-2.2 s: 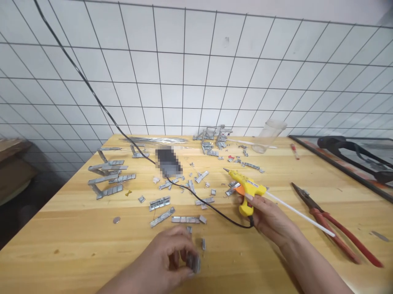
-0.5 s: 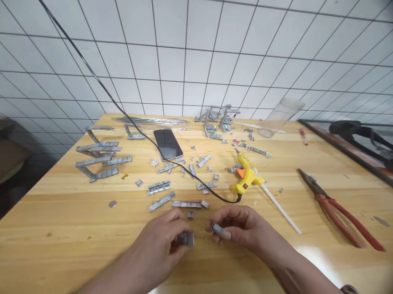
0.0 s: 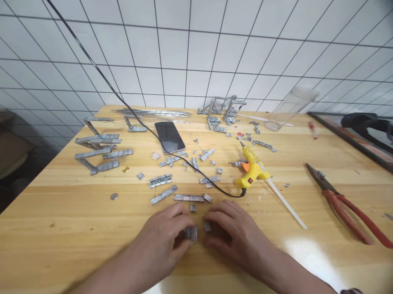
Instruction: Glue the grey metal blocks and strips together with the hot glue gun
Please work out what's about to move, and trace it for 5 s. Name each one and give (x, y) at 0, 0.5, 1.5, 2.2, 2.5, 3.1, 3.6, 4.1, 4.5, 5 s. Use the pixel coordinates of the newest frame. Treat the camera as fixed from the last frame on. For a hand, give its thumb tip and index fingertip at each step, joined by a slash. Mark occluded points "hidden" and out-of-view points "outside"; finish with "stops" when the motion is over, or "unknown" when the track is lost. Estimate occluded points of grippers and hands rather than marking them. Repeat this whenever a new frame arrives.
small grey metal block: (208, 226) (203, 234) (201, 233) (201, 232) (201, 233) (201, 232) (201, 231) (200, 232) stops
left hand: (182, 237)/(193, 242) (187, 237)/(195, 242) (190, 235)/(195, 241) (190, 235)/(195, 242) (189, 235)/(194, 243) (189, 236)/(195, 242) (189, 237)/(194, 239) (191, 233)/(193, 243) (192, 232)/(193, 241) (188, 243)/(197, 232)
right hand: (209, 234)/(203, 224) (209, 235)/(207, 235) (204, 234)/(205, 234) (203, 233)/(204, 234) (202, 232)/(204, 234) (204, 239)/(200, 223) (206, 231)/(203, 232) (203, 231)/(201, 235) (202, 231)/(203, 234) (214, 236)/(208, 236)

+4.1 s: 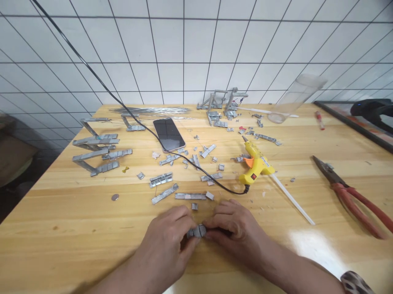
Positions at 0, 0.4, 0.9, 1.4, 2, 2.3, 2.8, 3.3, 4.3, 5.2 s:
row of joined grey metal blocks: (193, 233) (193, 232) (192, 232) (192, 233) (197, 231) (202, 253) (204, 254) (204, 242) (190, 228) (189, 228)
small grey metal block: (202, 231) (202, 230) (203, 232) (202, 232) (204, 230) (209, 240) (209, 239) (209, 238) (195, 227) (195, 226)
small grey metal block: (209, 195) (209, 195) (209, 195) (209, 195) (209, 195) (209, 195) (209, 195) (209, 195) hidden (206, 224)
left hand: (193, 232)/(196, 242) (194, 232)/(196, 240) (190, 242)/(199, 231) (191, 237)/(195, 238) (204, 237)/(204, 234) (205, 239)/(207, 248) (205, 232)/(208, 254) (211, 250)/(208, 238) (189, 229)/(193, 230) (190, 230)/(195, 231)
right hand: (205, 229)/(204, 233) (205, 229)/(205, 233) (217, 234)/(210, 235) (213, 231)/(210, 233) (216, 226)/(210, 230) (219, 238)/(216, 241) (215, 242)/(222, 244) (215, 241)/(218, 243) (218, 203)/(203, 194) (211, 224)/(204, 223)

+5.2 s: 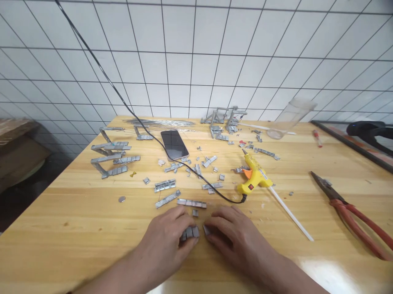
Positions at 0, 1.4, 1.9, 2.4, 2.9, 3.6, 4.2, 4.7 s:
yellow hot glue gun: (256, 176) (256, 176) (273, 165) (243, 193) (240, 210) (235, 217) (232, 212) (234, 213)
left hand: (191, 235)/(195, 236) (191, 236)/(196, 234) (192, 240)/(196, 232) (183, 243)/(189, 235) (181, 235)/(187, 236) stops
right hand: (210, 231)/(204, 229) (262, 188)/(250, 187) (253, 172)/(254, 172) (242, 214)/(241, 213) (240, 224)/(241, 228) (236, 229)/(225, 221) (233, 225)/(230, 228) (234, 224)/(233, 227)

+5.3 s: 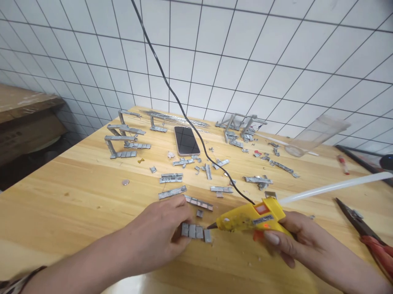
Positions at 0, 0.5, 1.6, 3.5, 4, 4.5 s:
yellow hot glue gun: (257, 218) (255, 223) (264, 210) hidden hidden (249, 200)
row of joined grey metal blocks: (192, 231) (191, 234) (200, 215) (196, 212) (197, 210) (195, 208)
left hand: (179, 234)/(190, 235) (187, 241)/(198, 236) (204, 225)/(201, 213) (205, 229)/(199, 208) (203, 226)/(199, 207) (201, 222)/(199, 205)
right hand: (261, 232)/(260, 244) (260, 238)/(267, 254) (272, 222)/(262, 242) unknown

